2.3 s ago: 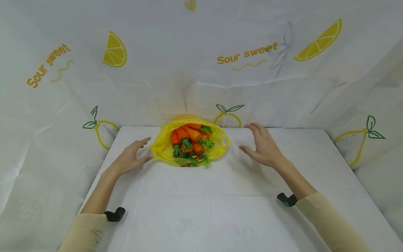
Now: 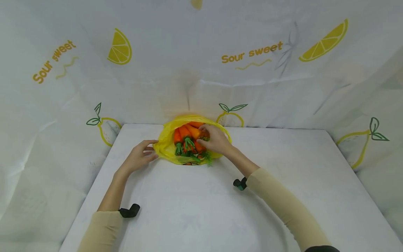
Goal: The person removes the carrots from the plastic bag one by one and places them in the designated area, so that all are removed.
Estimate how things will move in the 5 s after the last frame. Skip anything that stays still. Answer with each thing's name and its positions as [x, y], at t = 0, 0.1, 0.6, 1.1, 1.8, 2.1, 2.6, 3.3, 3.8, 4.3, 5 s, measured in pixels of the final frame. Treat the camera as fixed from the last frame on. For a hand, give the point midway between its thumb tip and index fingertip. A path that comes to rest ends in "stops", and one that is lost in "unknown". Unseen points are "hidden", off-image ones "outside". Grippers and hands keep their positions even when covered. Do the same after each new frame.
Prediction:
orange carrot with feathery leaves: [196, 132] [196, 132] [196, 132] [197, 132] [199, 135] [201, 137] [205, 138] [222, 136] [245, 132] [252, 136] [251, 139]
right hand: [202, 136] [201, 136] [203, 134] [205, 136] [209, 137] [209, 140] [215, 141] [236, 142] [258, 138] [262, 141] [262, 146]

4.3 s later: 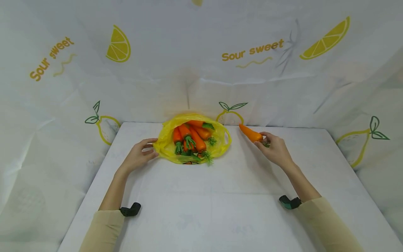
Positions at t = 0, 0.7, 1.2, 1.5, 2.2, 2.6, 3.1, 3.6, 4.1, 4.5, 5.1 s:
right hand: [263, 140] [262, 145] [261, 144] [259, 139] [234, 130] [221, 128] [206, 129] [202, 123] [199, 126] [199, 125] [208, 123]

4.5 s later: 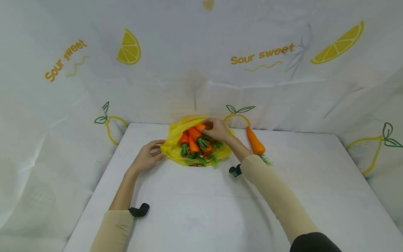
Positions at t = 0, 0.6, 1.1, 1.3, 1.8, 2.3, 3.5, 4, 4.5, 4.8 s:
orange carrot with broad green leaf: [201, 127] [205, 127] [211, 128] [215, 129] [231, 127] [255, 127] [273, 141] [270, 142] stops
right hand: [206, 127] [215, 126] [222, 129] [226, 130] [245, 129] [268, 131] [283, 143] [280, 145] [280, 143] [278, 140]

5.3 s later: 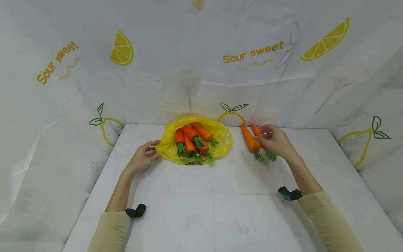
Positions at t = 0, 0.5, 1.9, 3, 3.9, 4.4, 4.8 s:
right hand: [262, 134] [244, 130] [217, 132] [212, 134] [211, 135] [217, 136] [222, 135]

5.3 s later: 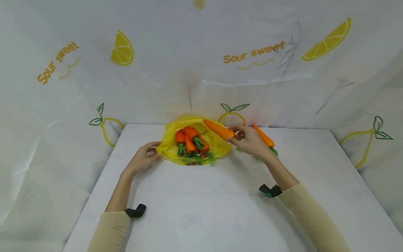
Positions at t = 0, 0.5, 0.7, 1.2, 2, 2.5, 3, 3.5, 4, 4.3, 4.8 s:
orange carrot with feathery leaves: [221, 131] [239, 127] [244, 127] [262, 127] [278, 135] [276, 138] stops
right hand: [233, 135] [251, 132] [256, 132] [274, 131] [289, 137] [289, 141] [287, 143] [289, 139] [284, 134] [273, 131] [253, 131]

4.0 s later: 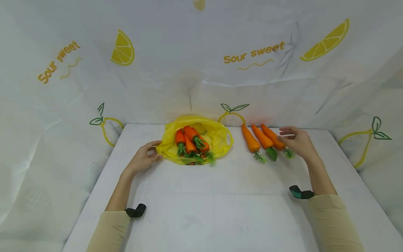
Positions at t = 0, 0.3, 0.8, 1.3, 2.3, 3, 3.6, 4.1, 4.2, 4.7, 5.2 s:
red-orange carrot with dark green stalks: [191, 132] [191, 132] [191, 132] [191, 132] [191, 132] [191, 132] [191, 133] [194, 135] [195, 135] [201, 138] [224, 132]
right hand: [283, 134] [272, 131] [253, 131] [230, 130] [207, 133] [195, 135] [197, 136] [203, 139] [205, 140] [213, 143] [235, 139]

